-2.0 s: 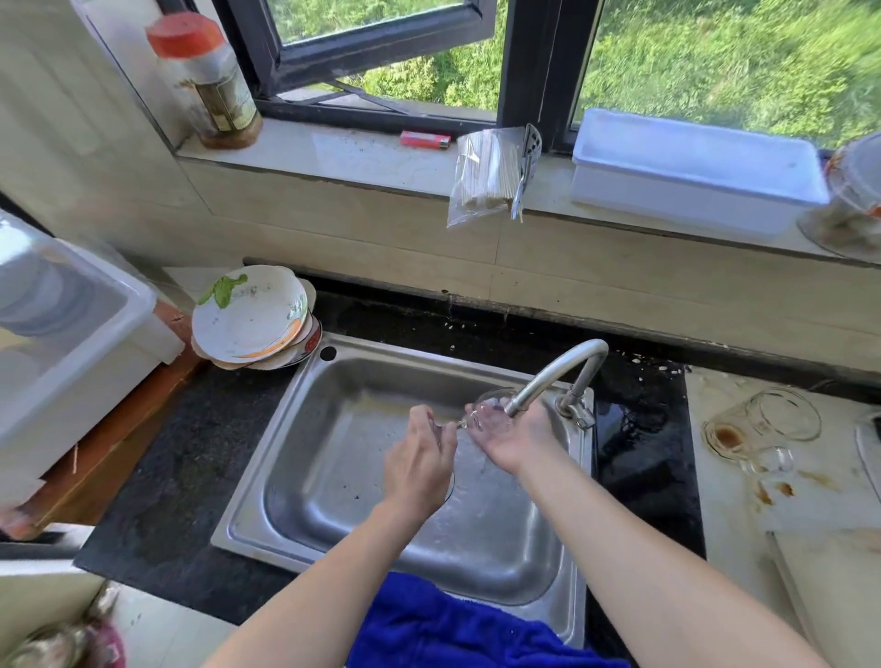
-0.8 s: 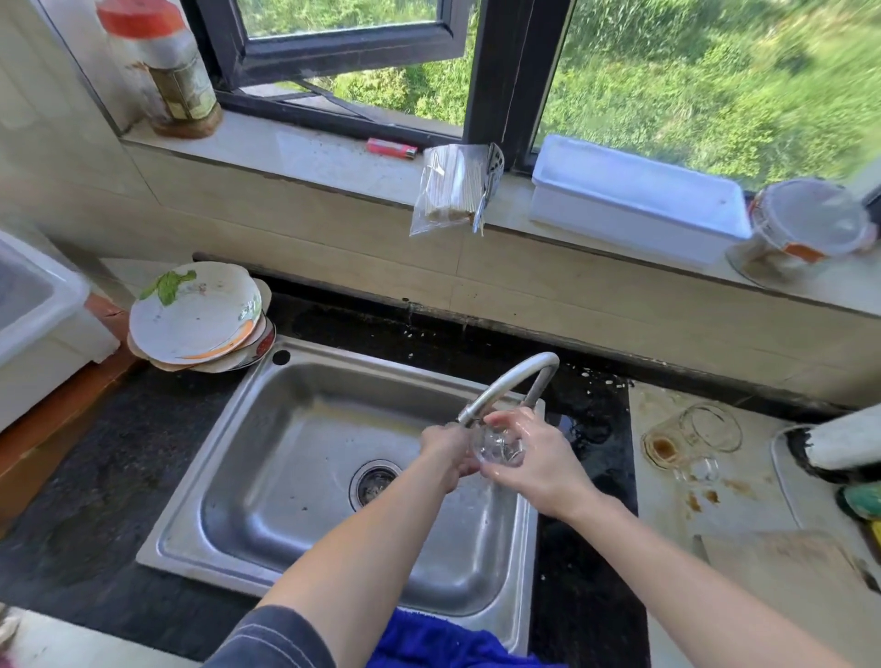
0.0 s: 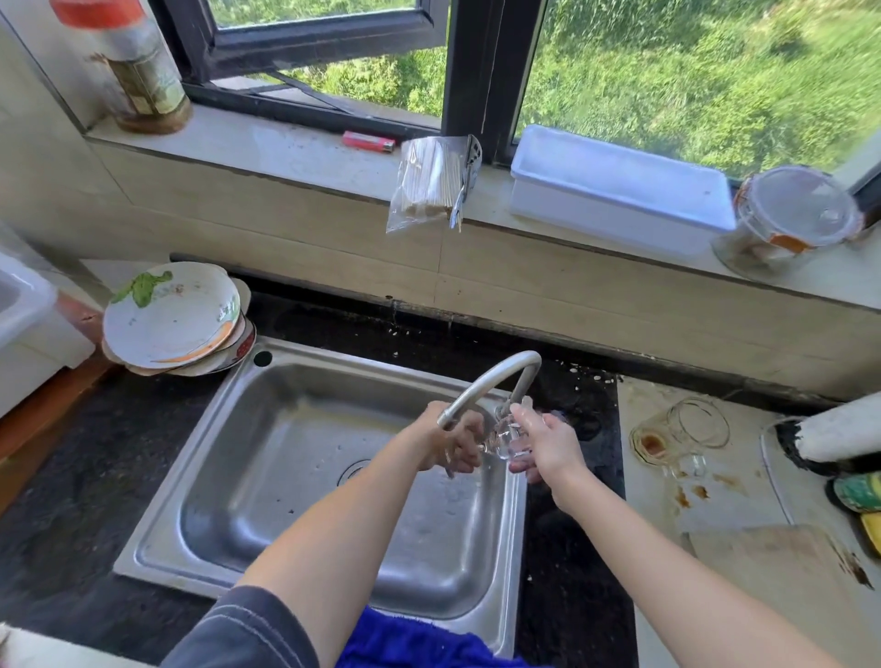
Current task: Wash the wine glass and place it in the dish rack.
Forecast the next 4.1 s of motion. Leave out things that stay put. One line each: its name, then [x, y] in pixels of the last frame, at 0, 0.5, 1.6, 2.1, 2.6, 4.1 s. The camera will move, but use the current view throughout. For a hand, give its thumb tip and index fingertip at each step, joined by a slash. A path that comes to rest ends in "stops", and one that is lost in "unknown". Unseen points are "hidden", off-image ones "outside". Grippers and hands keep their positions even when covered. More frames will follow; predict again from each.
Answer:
clear stemmed wine glass: [501, 439] [407, 425] [457, 444] [425, 434] [444, 422] outside
left hand: [474, 433]/[477, 443] [388, 409]/[391, 421] [450, 456]/[457, 465] [417, 395]/[418, 413] [442, 412]/[445, 415] [660, 622]/[647, 620]
right hand: [512, 407]/[512, 426] [430, 406]/[423, 428] [435, 452]/[455, 411] [414, 452]/[424, 451] [440, 437]/[446, 470] outside

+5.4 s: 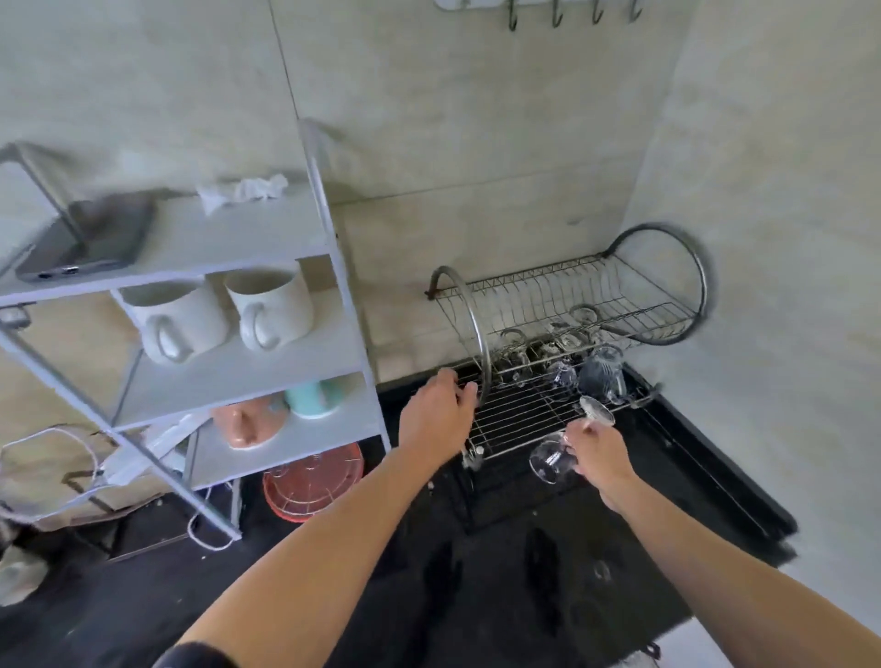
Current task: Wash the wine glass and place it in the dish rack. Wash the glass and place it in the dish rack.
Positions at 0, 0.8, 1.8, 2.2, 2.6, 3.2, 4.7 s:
clear stemmed wine glass: [566, 445] [536, 379] hidden hidden hidden hidden hidden
left hand: [472, 379]/[458, 381] [491, 361]/[486, 371] outside unknown
right hand: [570, 426]/[564, 442] [534, 388]/[534, 389] outside outside unknown

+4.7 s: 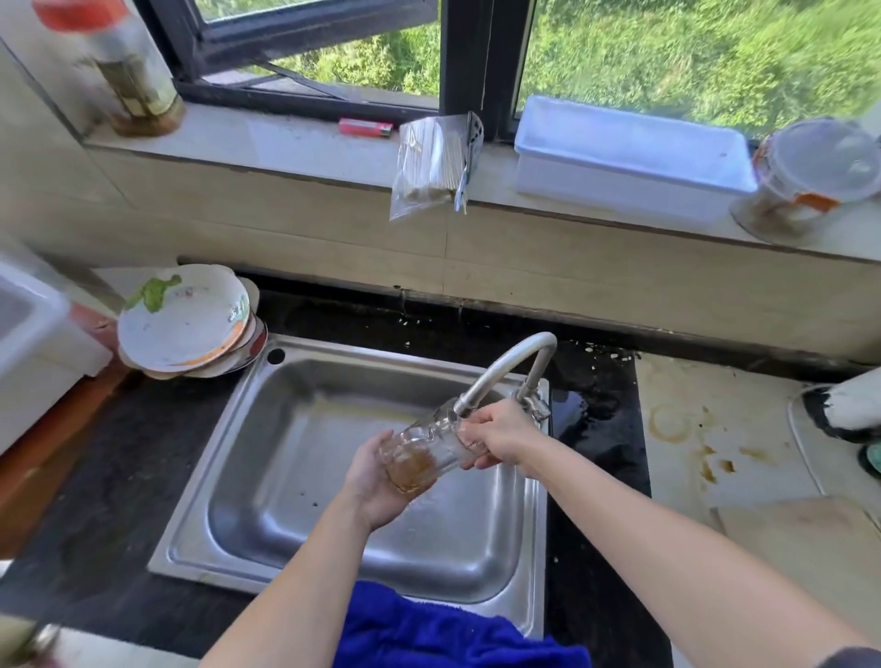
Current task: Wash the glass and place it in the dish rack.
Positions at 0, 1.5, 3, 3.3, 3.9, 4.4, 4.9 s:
clear glass mug with handle: [427, 449] [418, 443] [415, 441] [423, 451] [420, 436] [428, 429] [440, 433]
left hand: [401, 434]/[425, 439] [387, 429]/[414, 441] [390, 424]/[420, 436] [400, 437]/[428, 477] [393, 392]/[384, 416] [407, 375]/[409, 391] [424, 400]/[442, 424]
right hand: [462, 430]/[463, 436] [456, 433]/[456, 451] [451, 435]/[456, 449] [446, 425]/[465, 421] [454, 429]/[448, 429] [444, 426]/[445, 428] [481, 422]/[476, 441]

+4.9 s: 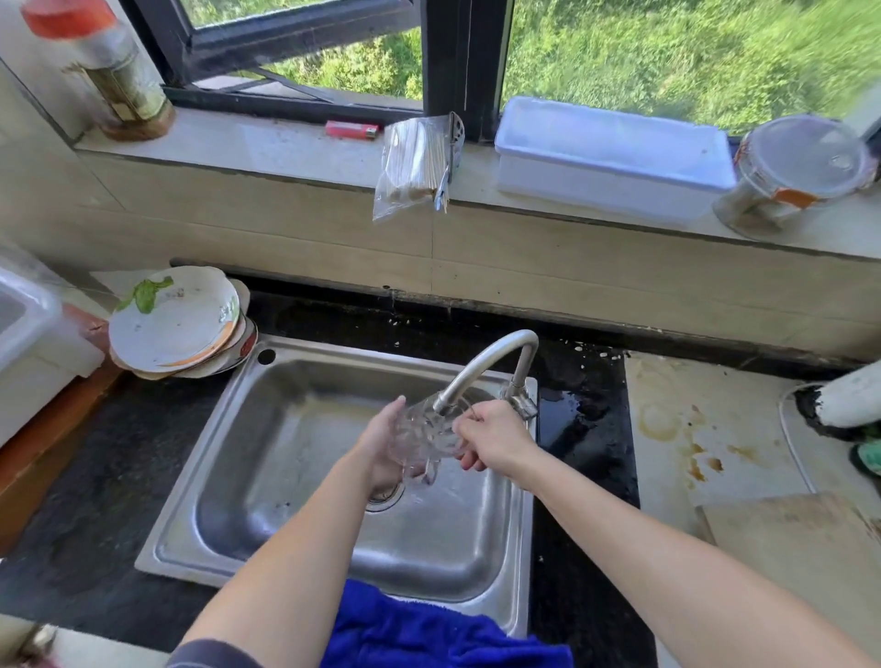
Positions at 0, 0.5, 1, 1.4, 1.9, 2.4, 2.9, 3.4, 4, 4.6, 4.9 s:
clear glass mug with handle: [425, 431] [421, 404] [422, 427] [404, 430] [395, 431] [413, 434] [420, 429] [409, 432] [426, 433] [407, 443] [404, 436]
left hand: [409, 398]/[428, 423] [409, 363]/[417, 391] [419, 391]/[420, 406] [410, 389]/[408, 406] [387, 396]/[402, 414] [410, 401]/[417, 420] [398, 405]/[426, 419] [388, 399]/[404, 408] [400, 401]/[415, 421] [396, 411]/[407, 434] [393, 405]/[400, 424]
right hand: [463, 420]/[459, 439] [439, 433]/[422, 403] [442, 447]/[424, 419] [447, 477]/[423, 454] [425, 470]/[414, 454] [435, 464]/[422, 452] [410, 449]/[404, 442] [443, 471]/[420, 453] [413, 457]/[408, 448] [440, 476]/[423, 458] [402, 454]/[398, 454]

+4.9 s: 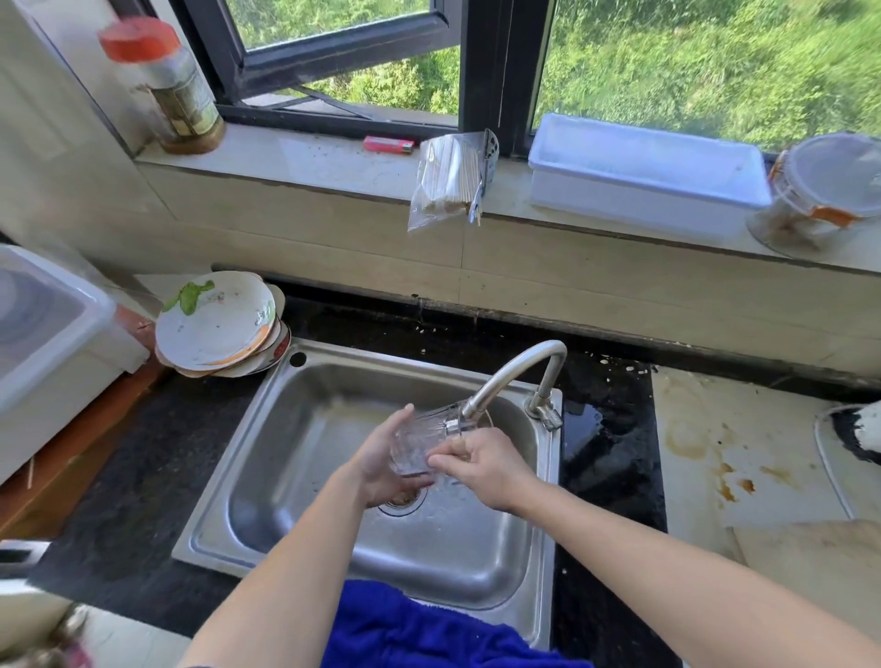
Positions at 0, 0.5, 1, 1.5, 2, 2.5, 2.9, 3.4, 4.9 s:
clear glass mug with handle: [431, 441] [413, 442] [428, 451] [431, 462] [431, 430] [462, 428] [492, 440] [471, 473] [477, 463]
left hand: [421, 410]/[426, 430] [395, 412]/[405, 426] [408, 417]/[411, 425] [419, 431]/[437, 453] [408, 383]/[402, 390] [431, 408]/[444, 431] [473, 420]/[482, 434] [460, 389]/[474, 418] [444, 424]/[454, 444]
right hand: [430, 457]/[425, 458] [436, 454]/[434, 457] [453, 432]/[465, 418] [455, 454]/[446, 450] [465, 407]/[440, 428] [489, 429]/[485, 440] [518, 417]/[517, 426] [491, 425]/[491, 437] [492, 435]/[485, 443]

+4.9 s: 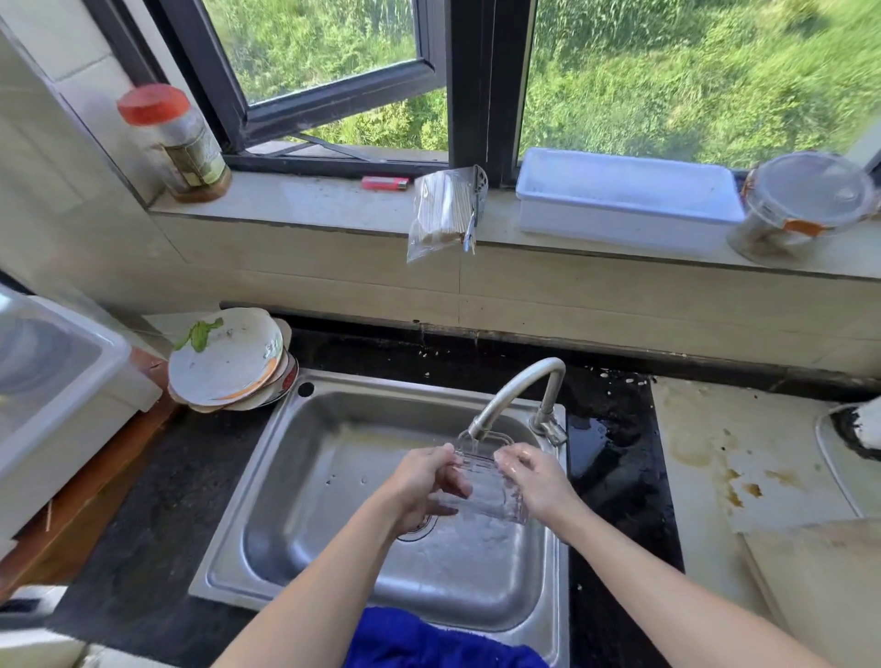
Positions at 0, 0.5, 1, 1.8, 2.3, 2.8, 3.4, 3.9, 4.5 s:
clear glass mug with handle: [486, 482] [481, 462] [474, 452] [468, 458] [469, 464] [467, 480] [466, 480] [456, 475] [458, 476]
left hand: [452, 445]/[462, 464] [476, 465]/[482, 479] [446, 468]/[430, 452] [438, 459]/[445, 484] [444, 454]/[443, 472] [438, 467]/[437, 486] [437, 471]/[437, 494] [419, 480]/[420, 483] [423, 486]/[433, 468]
right hand: [498, 454]/[492, 461] [501, 455]/[502, 456] [519, 471]/[504, 469] [483, 411]/[475, 416] [484, 419]/[477, 424] [461, 427]/[493, 428] [467, 417]/[458, 428] [444, 471]/[471, 427] [469, 434]/[482, 419]

